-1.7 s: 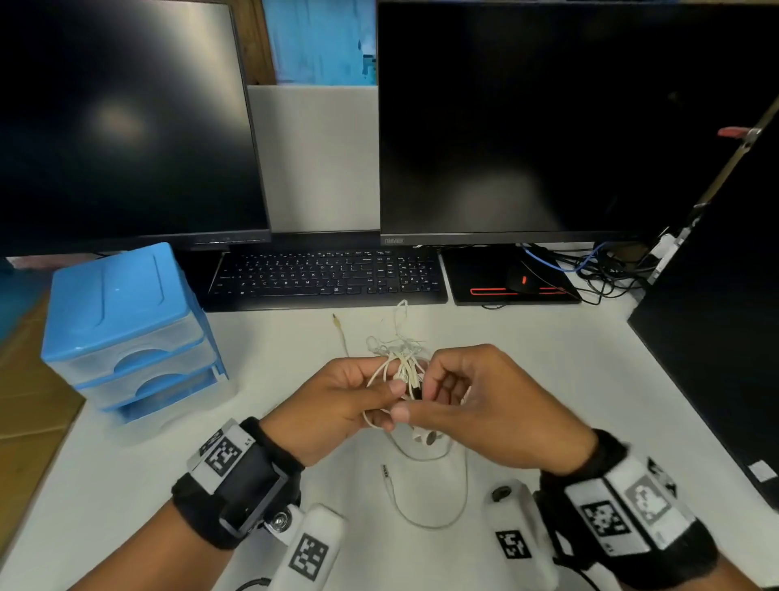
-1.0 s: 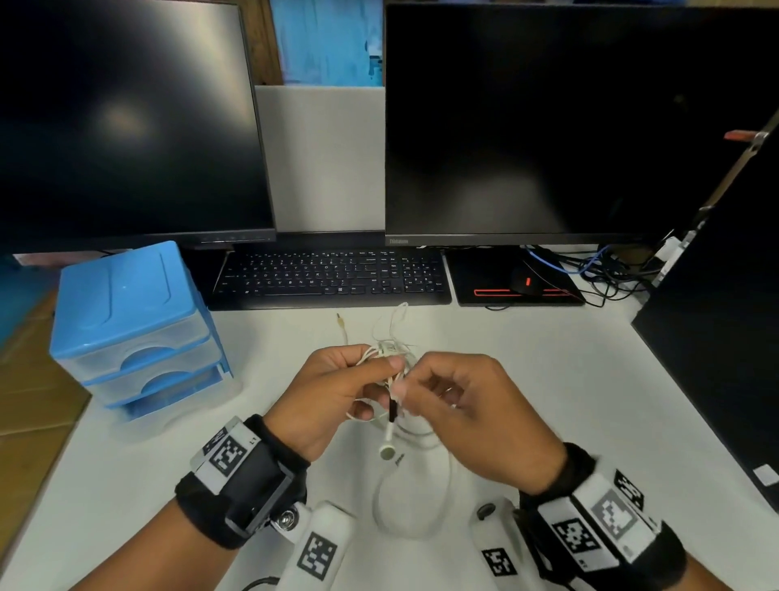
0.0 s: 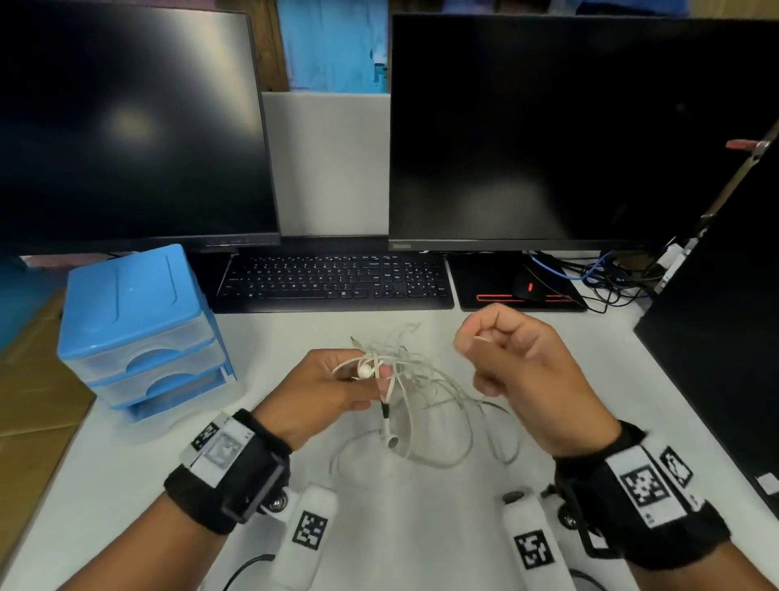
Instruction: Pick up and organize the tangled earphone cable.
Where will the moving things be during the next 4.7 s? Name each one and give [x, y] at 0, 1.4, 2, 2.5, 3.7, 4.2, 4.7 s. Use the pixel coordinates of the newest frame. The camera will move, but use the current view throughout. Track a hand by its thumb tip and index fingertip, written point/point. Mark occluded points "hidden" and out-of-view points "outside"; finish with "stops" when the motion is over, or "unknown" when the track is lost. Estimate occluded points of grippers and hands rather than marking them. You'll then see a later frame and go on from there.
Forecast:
tangled white earphone cables: [408, 384] [390, 414] [403, 429] [378, 388] [445, 389] [441, 363] [433, 386]
left hand: [387, 386]/[395, 378] [383, 333]/[390, 374] [339, 332]/[342, 357] [354, 311]/[375, 307] [344, 320]/[347, 349] [302, 292]/[321, 307] [294, 294]/[310, 281]
right hand: [459, 343]/[463, 352] [381, 421]/[387, 365] [572, 267]/[543, 281] [475, 335]/[488, 336] [473, 329]/[466, 341] [523, 307]/[519, 315] [472, 340]/[466, 343]

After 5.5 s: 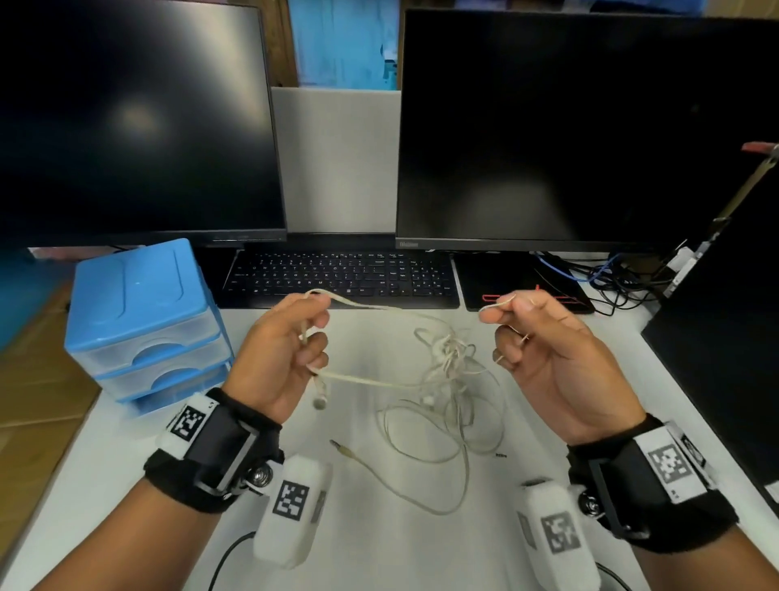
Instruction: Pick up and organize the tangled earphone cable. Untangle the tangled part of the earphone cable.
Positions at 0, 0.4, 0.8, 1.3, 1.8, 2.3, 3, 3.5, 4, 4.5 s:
tangled white earphone cables: [448, 372] [429, 435] [427, 395] [431, 394] [458, 346] [480, 379] [455, 417] [421, 378] [496, 306] [497, 240]
left hand: [327, 301]/[319, 306] [439, 398]/[432, 389] [390, 331]/[367, 344] [364, 308]/[380, 325] [384, 336]/[382, 342] [398, 351]/[408, 378] [394, 448]/[397, 432] [394, 297]/[398, 312] outside [412, 270]/[462, 314]
right hand: [520, 305]/[505, 306] [470, 330]/[455, 344] [483, 340]/[460, 334] [444, 345]/[449, 384] [507, 306]/[497, 310] [537, 310]/[529, 308] [522, 340]/[516, 336] [446, 450]/[427, 406] [457, 262]/[476, 284] [538, 151]/[508, 169]

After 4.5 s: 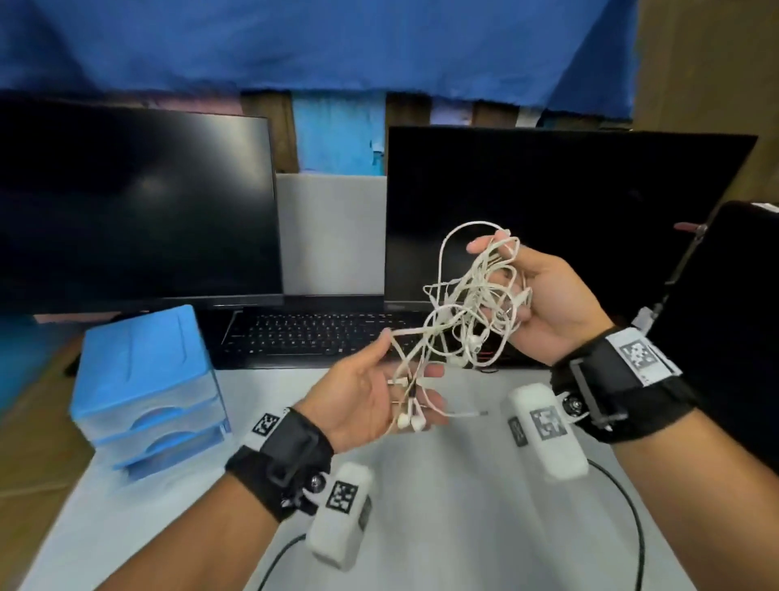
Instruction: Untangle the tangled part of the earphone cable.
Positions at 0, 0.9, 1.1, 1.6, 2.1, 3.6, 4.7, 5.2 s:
tangled white earphone cables: [469, 311] [479, 442] [501, 433] [462, 313] [443, 334] [472, 347] [448, 351] [441, 332]
left hand: [396, 337]/[442, 376] outside/[334, 27] [66, 34]/[107, 34] [466, 205]/[447, 164] [446, 179]/[445, 197] [308, 98]/[317, 140] [434, 303]/[433, 330] [394, 275]/[402, 298]
right hand: [497, 240]/[473, 255] [429, 284]/[429, 317] [490, 309]/[503, 339] outside/[524, 39] [481, 36]/[490, 10] [443, 282]/[449, 315] [448, 321]/[444, 304] [484, 299]/[489, 300]

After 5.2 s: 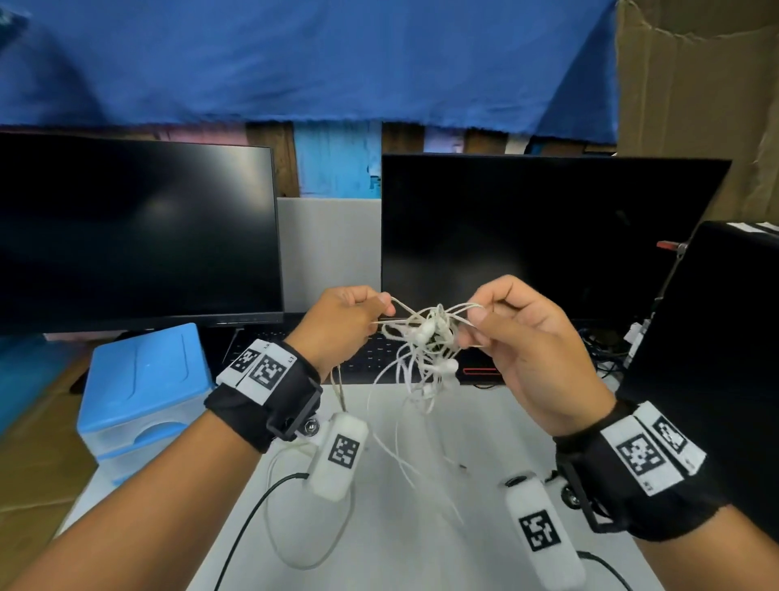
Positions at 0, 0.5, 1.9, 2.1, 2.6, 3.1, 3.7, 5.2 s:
tangled white earphone cables: [430, 347] [458, 365] [445, 409] [446, 391] [456, 353] [529, 366] [402, 454] [484, 465]
left hand: [386, 294]/[394, 315] [423, 320]/[431, 311] [434, 344]/[416, 348] [426, 355]/[421, 359] [359, 321]/[356, 329] [320, 259]/[319, 266] [430, 283]/[435, 297] [425, 318]/[431, 329]
right hand: [467, 316]/[471, 317] [467, 317]/[483, 355] [436, 347]/[429, 346] [460, 334]/[453, 347] [525, 299]/[524, 289] [555, 312]/[560, 347] [405, 350]/[400, 335] [416, 377]/[411, 343]

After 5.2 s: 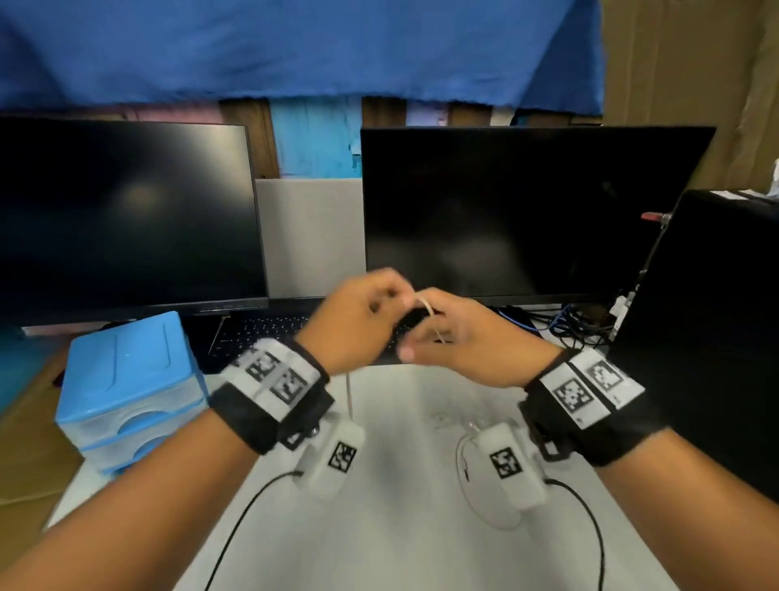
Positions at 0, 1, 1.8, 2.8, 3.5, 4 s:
tangled white earphone cables: [469, 439] [449, 402] [468, 366] [415, 339] [398, 335] [370, 347]
left hand: [407, 296]/[414, 307] [416, 251]/[398, 280] [435, 307]/[415, 335] [400, 282]/[404, 307] [390, 256]/[393, 280] [382, 280]/[377, 313]
right hand: [400, 355]/[395, 322] [433, 306]/[440, 308] [438, 333]/[440, 324] [458, 293]/[451, 304] [422, 323]/[426, 290] [383, 325]/[385, 347]

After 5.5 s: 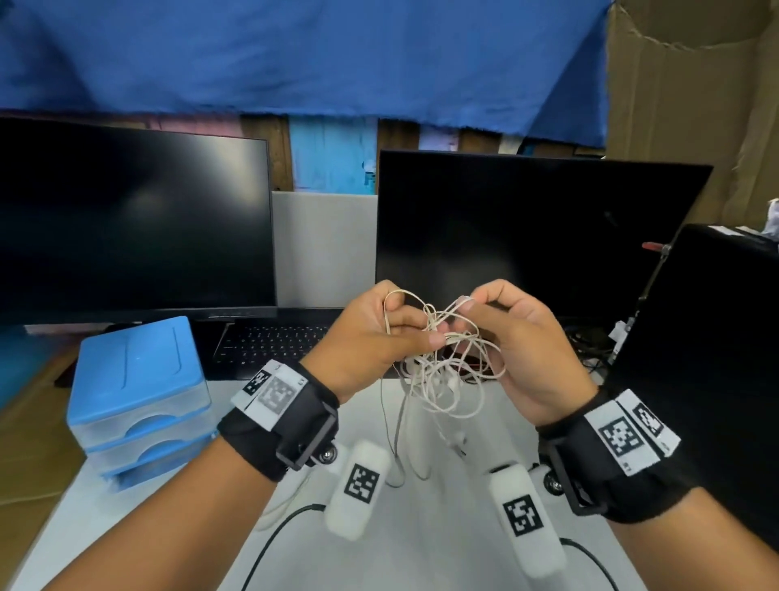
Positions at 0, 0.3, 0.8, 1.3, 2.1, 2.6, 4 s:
tangled white earphone cables: [444, 359] [453, 356] [433, 360] [456, 386] [438, 407] [426, 402] [437, 378]
left hand: [435, 344]/[397, 311] [422, 338]/[385, 314] [408, 294]/[378, 299] [417, 296]/[381, 307] [417, 329]/[391, 342] [405, 309]/[386, 334] [411, 291]/[399, 323]
right hand: [461, 304]/[469, 307] [478, 294]/[485, 300] [460, 307]/[457, 326] [452, 314]/[448, 310] [446, 346]/[425, 334] [437, 335]/[408, 346] [459, 306]/[458, 313]

